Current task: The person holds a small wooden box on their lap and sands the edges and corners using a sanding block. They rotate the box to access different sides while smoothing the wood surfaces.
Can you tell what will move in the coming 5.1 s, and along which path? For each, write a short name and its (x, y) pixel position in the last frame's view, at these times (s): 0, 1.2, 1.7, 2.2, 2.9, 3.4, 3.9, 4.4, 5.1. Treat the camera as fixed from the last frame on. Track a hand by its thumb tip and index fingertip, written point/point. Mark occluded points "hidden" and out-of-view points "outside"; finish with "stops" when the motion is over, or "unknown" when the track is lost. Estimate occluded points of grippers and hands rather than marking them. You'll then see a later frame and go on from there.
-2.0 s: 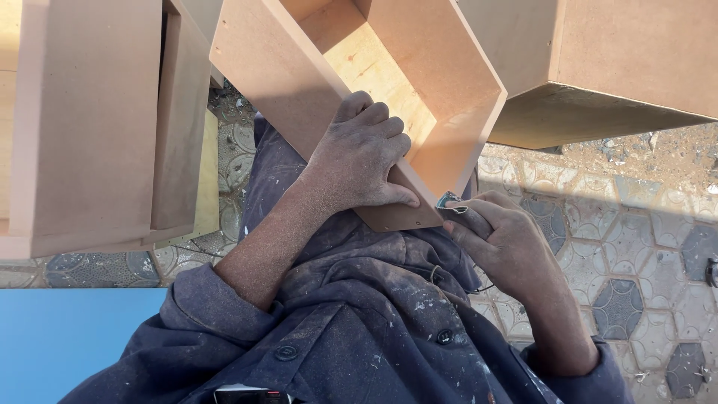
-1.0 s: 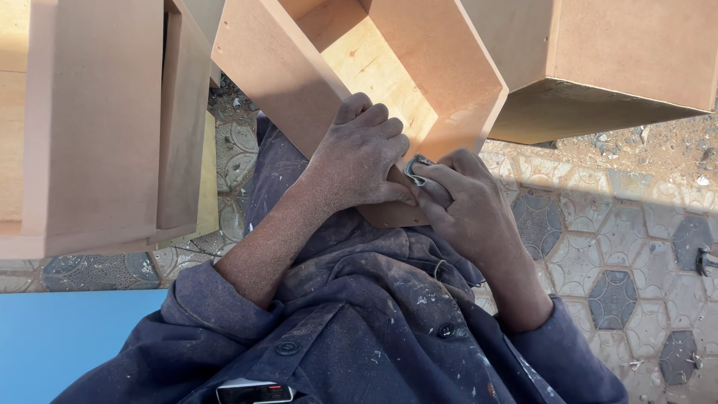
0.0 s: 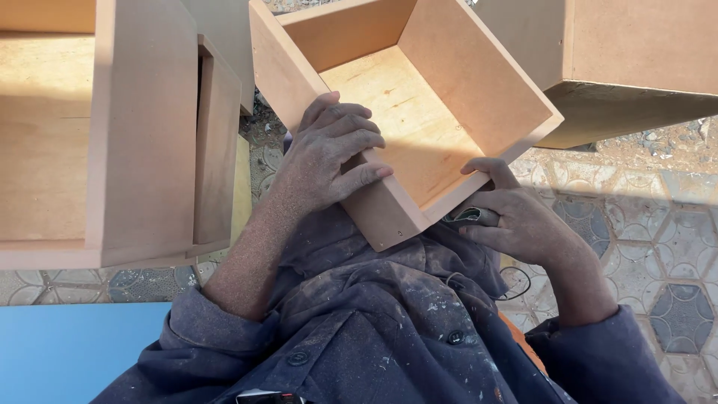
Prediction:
small open wooden box: (398, 112) (405, 109) (408, 119) (408, 115) (403, 115) (408, 116) (409, 109) (403, 102) (393, 90)
folded sandpaper with teal backing: (473, 217) (475, 220) (470, 222) (470, 223) (468, 223) (471, 219) (472, 214) (476, 222) (519, 157)
left hand: (393, 169)/(382, 147) (442, 286)/(456, 233) (363, 156)/(343, 112) (440, 255)/(435, 226) (442, 239)/(450, 212) (433, 235)/(437, 223) (443, 218)/(434, 200) (437, 219)/(415, 210) (431, 211)/(409, 207)
right hand: (466, 234)/(469, 228) (464, 235)/(454, 218) (467, 239)/(451, 222) (467, 240)/(450, 224) (460, 238)/(451, 225) (468, 236)/(461, 230) (469, 230)/(464, 225) (470, 238)/(461, 223) (490, 164)/(488, 138)

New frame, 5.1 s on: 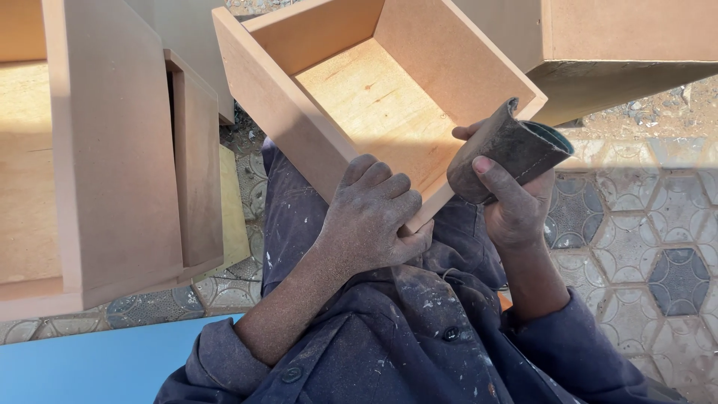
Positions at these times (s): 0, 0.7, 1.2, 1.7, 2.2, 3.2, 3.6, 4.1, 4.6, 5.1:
small open wooden box: (372, 98) (370, 98) (368, 99) (369, 101) (370, 99) (380, 110) (385, 112) (387, 109) (379, 109) (373, 106)
folded sandpaper with teal backing: (508, 154) (492, 200) (476, 210) (474, 197) (485, 192) (474, 235) (537, 181) (470, 256) (458, 228) (442, 208)
left hand: (425, 217)/(402, 215) (431, 219)/(407, 200) (429, 213)/(402, 215) (426, 216)/(402, 220) (425, 216)/(401, 224) (410, 177)/(422, 158) (416, 182)/(427, 171) (387, 176)/(418, 142) (394, 177)/(421, 167) (396, 197)/(409, 191)
right hand: (479, 164)/(475, 137) (478, 215)/(471, 189) (461, 220)/(462, 220) (459, 206)/(467, 213) (467, 199)/(487, 214) (468, 254)/(464, 228) (525, 199)/(530, 184) (469, 277)/(453, 243) (448, 241)/(446, 224) (432, 222)/(423, 200)

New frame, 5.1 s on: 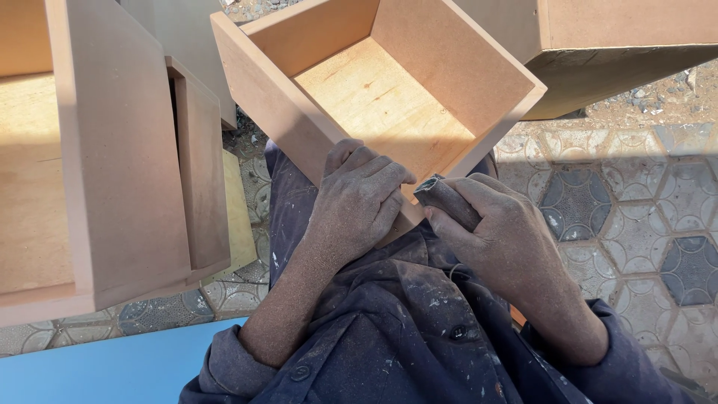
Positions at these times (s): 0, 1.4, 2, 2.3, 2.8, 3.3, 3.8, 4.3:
small open wooden box: (372, 101) (375, 94) (387, 92) (388, 89) (391, 88) (394, 89) (393, 88) (387, 88)
folded sandpaper with teal backing: (444, 200) (452, 222) (489, 240) (484, 205) (531, 148) (466, 212) (563, 117) (488, 155)
left hand: (399, 190)/(411, 184) (423, 134)/(435, 131) (435, 118)/(436, 136) (439, 126)/(435, 139) (444, 118)/(438, 126) (463, 140)/(451, 140) (459, 165)/(455, 161) (440, 142)/(441, 140)
right hand: (435, 213)/(426, 192) (440, 233)/(422, 214) (487, 251)/(479, 243) (492, 210)/(484, 217) (543, 155)/(526, 149) (457, 221)/(460, 214) (552, 117)/(571, 99) (494, 173)/(490, 137)

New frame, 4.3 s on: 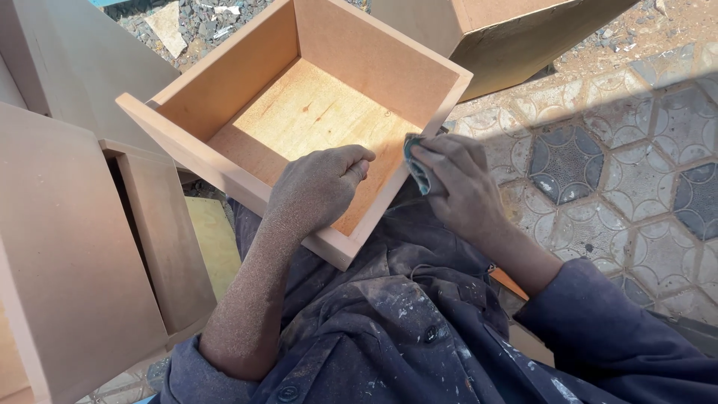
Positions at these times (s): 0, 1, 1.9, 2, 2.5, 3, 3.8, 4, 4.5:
small open wooden box: (300, 127) (294, 133) (296, 132) (295, 131) (288, 131) (285, 127) (282, 131) stops
folded sandpaper with teal backing: (420, 165) (343, 220) (511, 88) (513, 85) (480, 96) (481, 85) (460, 94) (393, 234) (481, 136)
left hand: (364, 166)/(371, 160) (325, 118)/(336, 127) (357, 150)/(359, 158) (361, 151)/(361, 158) (383, 189)/(381, 181) (384, 197)/(385, 183) (352, 145)/(360, 157) (344, 141)/(353, 155) (344, 145)/(351, 161)
right hand: (432, 180)/(415, 147) (360, 232)/(347, 235) (517, 113)/(502, 92) (522, 113)/(500, 84) (498, 115)/(464, 89) (484, 105)/(464, 83) (463, 117)/(454, 106) (410, 247)/(368, 231) (487, 156)/(470, 135)

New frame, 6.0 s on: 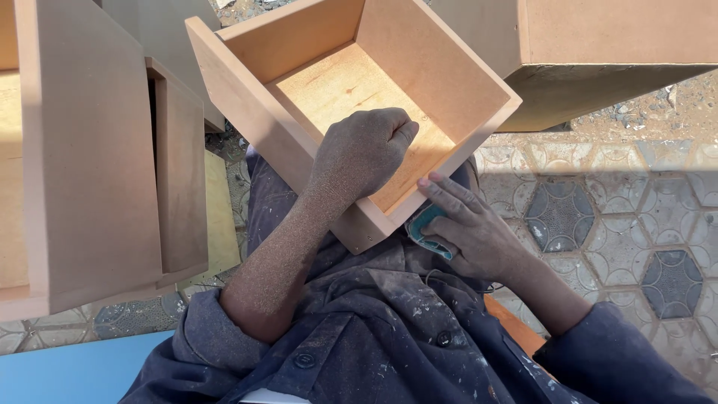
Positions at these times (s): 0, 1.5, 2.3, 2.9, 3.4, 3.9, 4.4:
small open wooden box: (353, 107) (386, 116) (369, 112) (375, 103) (360, 118) (357, 111) (355, 107)
folded sandpaper with teal backing: (430, 231) (478, 240) (557, 227) (525, 217) (493, 198) (504, 201) (547, 170)
left hand: (410, 119)/(410, 139) (409, 212)/(415, 163) (424, 192)/(392, 167) (368, 184)/(339, 172) (393, 201)/(356, 220) (422, 185)/(415, 189) (402, 145)/(402, 138)
right hand: (423, 241)/(421, 226) (470, 257)/(477, 246) (569, 246)/(550, 233) (529, 234)/(523, 223) (497, 212)/(493, 202) (510, 212)/(502, 203) (541, 183)/(533, 153)

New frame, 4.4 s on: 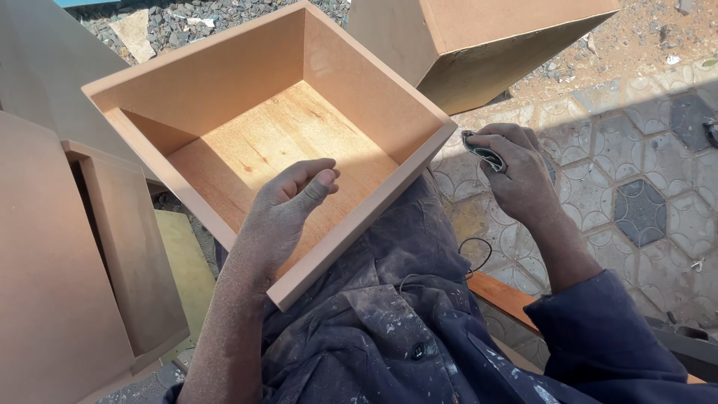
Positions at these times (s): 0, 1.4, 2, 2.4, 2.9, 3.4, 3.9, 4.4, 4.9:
small open wooden box: (278, 144) (276, 141) (275, 146) (272, 152) (261, 160) (260, 175) (268, 173) (283, 159) (280, 154)
folded sandpaper with teal backing: (484, 151) (395, 210) (366, 239) (482, 121) (339, 234) (434, 143) (373, 236) (426, 200) (459, 162)
left hand: (332, 169)/(336, 159) (339, 190)/(341, 209) (332, 182)/(335, 196) (322, 178)/(329, 186) (194, 153)/(269, 134) (177, 157)/(269, 129) (258, 156)/(288, 150) (329, 161)/(338, 173) (360, 198)/(360, 187)
right hand: (482, 165)/(467, 140) (387, 222)/(374, 202) (352, 271)/(334, 240) (496, 137)/(469, 108) (373, 231)/(313, 238) (456, 157)/(414, 136) (370, 253)/(347, 243) (428, 202)/(414, 204) (472, 172)/(450, 162)

